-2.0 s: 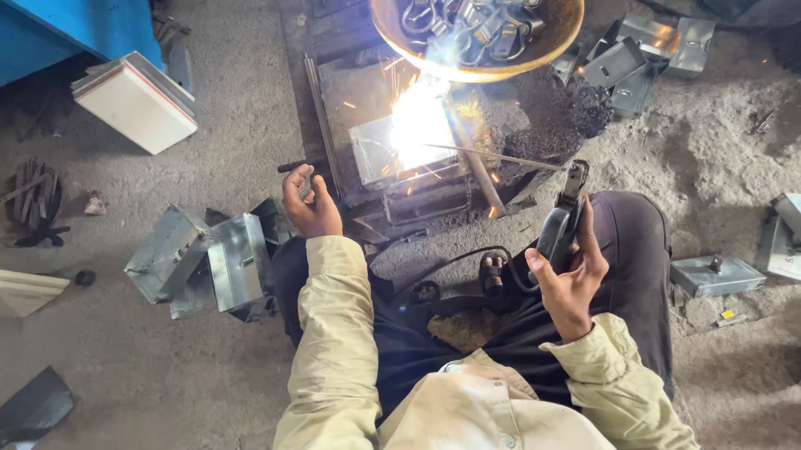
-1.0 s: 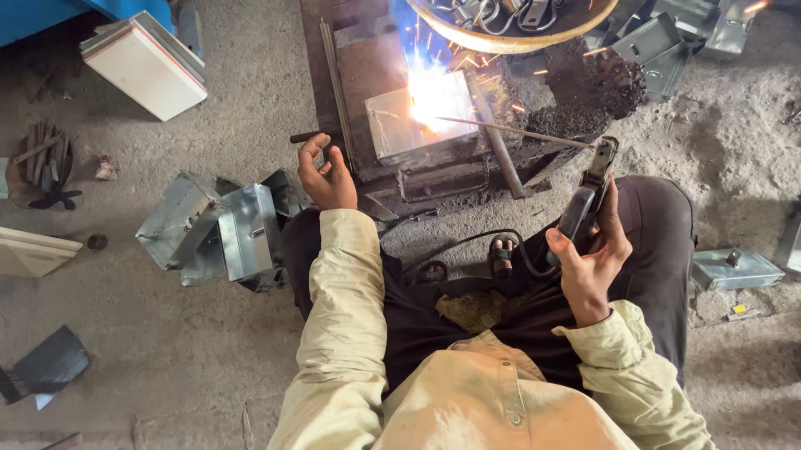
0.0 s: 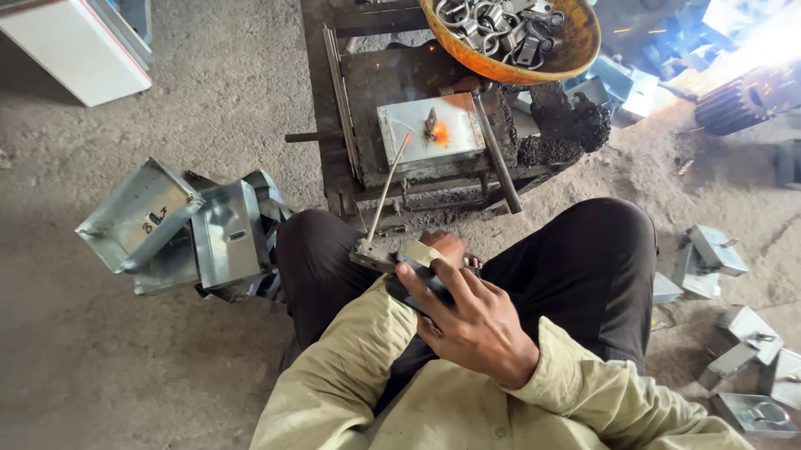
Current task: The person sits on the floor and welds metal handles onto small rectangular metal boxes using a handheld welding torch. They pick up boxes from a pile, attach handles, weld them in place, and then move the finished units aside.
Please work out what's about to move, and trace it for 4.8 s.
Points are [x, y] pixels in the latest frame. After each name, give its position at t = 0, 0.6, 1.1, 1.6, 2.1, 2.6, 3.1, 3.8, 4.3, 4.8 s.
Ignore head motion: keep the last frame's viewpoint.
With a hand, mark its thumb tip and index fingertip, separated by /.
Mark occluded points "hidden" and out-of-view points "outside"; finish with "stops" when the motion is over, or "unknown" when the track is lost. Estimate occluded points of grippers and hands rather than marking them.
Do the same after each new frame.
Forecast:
black welding torch with electrode and cable: [407, 275] [372, 278] [385, 268] [388, 270] [392, 270] [392, 269] [723, 224] [665, 296] [660, 306] [654, 302]
metal box with welded handle: [431, 130] [431, 130] [431, 130] [431, 130] [431, 130] [431, 130] [431, 130] [406, 119] [607, 135] [741, 328]
left hand: [458, 252]/[454, 247] [440, 244]/[443, 248] [436, 259]/[448, 264] [432, 260]/[441, 257] [433, 262]/[441, 256] [449, 235]/[449, 226] [426, 195]/[431, 180] [383, 147]/[375, 115] [578, 199]/[583, 177] [284, 196]/[290, 178]
right hand: [423, 315]/[402, 265] [415, 301]/[386, 253] [426, 299]/[391, 244] [424, 297]/[389, 239] [427, 296]/[391, 236] [427, 292]/[393, 228] [687, 235]/[713, 206] [657, 295]/[630, 299] [633, 297]/[597, 294] [648, 272]/[621, 297]

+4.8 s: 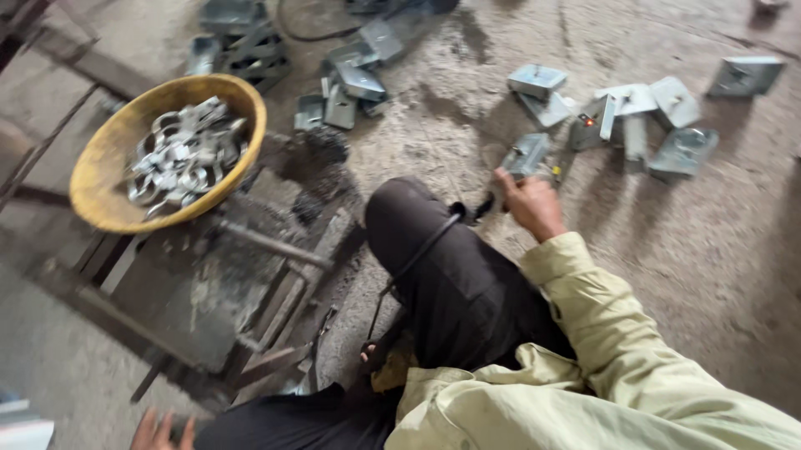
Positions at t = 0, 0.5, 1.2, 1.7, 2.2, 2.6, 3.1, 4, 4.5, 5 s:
slotted metal box with black marking: outside outside outside [151, 413] [210, 306] [227, 291] [255, 301] [283, 289] [263, 323] [271, 308]
metal ring handle: hidden hidden hidden hidden hidden hidden hidden [214, 165] [269, 296] [309, 295]
left hand: [193, 404]/[185, 388] outside outside [197, 420]/[190, 417] [262, 318]/[249, 305] [317, 306]/[300, 297] [337, 317]/[332, 308] [241, 164]/[223, 177] [247, 293]/[263, 292] [310, 307]/[299, 298]
right hand: [498, 175]/[507, 204] [340, 279]/[353, 272] [361, 347]/[356, 337] [379, 349]/[372, 337] [379, 337]/[370, 325] [372, 343]/[361, 329] [371, 346]/[372, 327] [366, 342]/[355, 327] [346, 305]/[338, 289] [332, 296]/[318, 280]

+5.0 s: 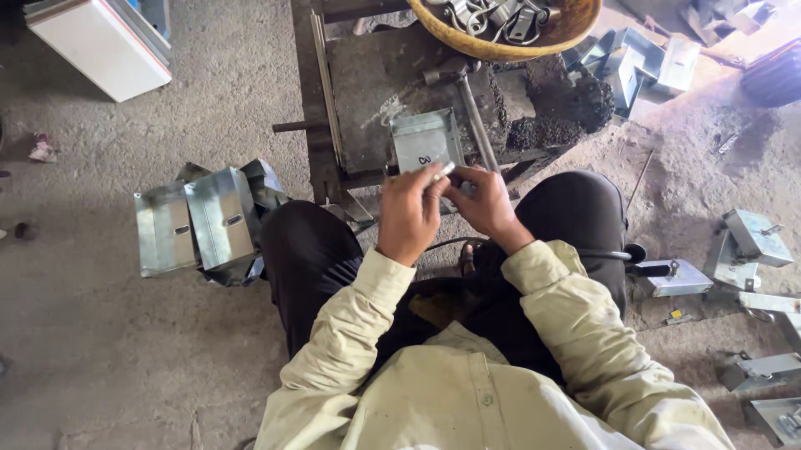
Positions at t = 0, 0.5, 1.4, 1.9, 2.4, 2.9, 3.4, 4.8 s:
slotted metal box with black marking: [428, 153] [431, 154] [434, 159] [445, 165] [432, 165] [432, 170] [431, 160] [405, 77]
metal ring handle: [441, 172] [434, 172] [438, 174] [443, 169] [437, 173] [435, 190] [433, 177] [408, 120]
ball-peen hammer: [474, 121] [474, 121] [475, 117] [516, 159] [525, 223] [472, 208] [463, 197] [443, 140]
left hand: [449, 182]/[446, 167] [450, 204]/[449, 189] [454, 216]/[450, 199] [441, 218]/[452, 195] [446, 212]/[449, 193] [450, 221]/[451, 201] [446, 218]/[447, 203] [396, 40]/[392, 58]
right hand: [445, 190]/[446, 168] [441, 170]/[433, 148] [479, 165]/[502, 151] [507, 216]/[515, 207] [523, 275]/[531, 239] [502, 253]/[504, 236] [484, 233]/[485, 200] [465, 198]/[465, 170]

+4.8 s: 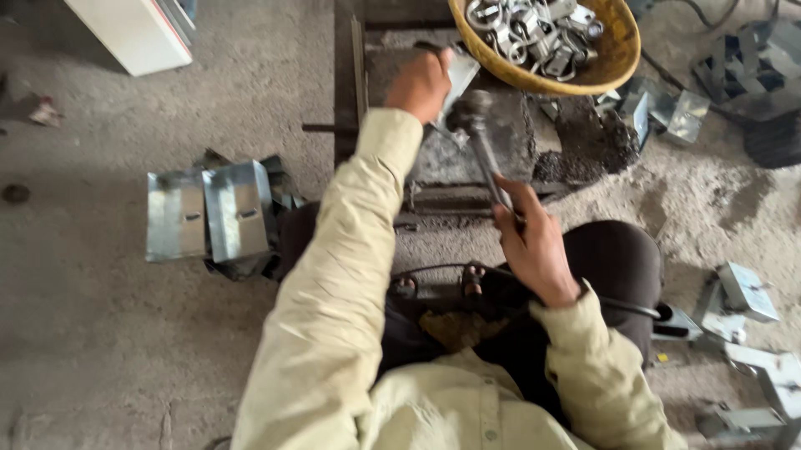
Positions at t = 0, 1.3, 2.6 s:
slotted metal box with black marking: [448, 85] [422, 95] [438, 117]
ball-peen hammer: [484, 153] [491, 132] [519, 155]
left hand: [447, 48]/[437, 65] [428, 39]/[417, 67] [442, 112]/[435, 97]
right hand: [499, 212]/[502, 185] [502, 173]/[507, 152] [673, 312]/[639, 310]

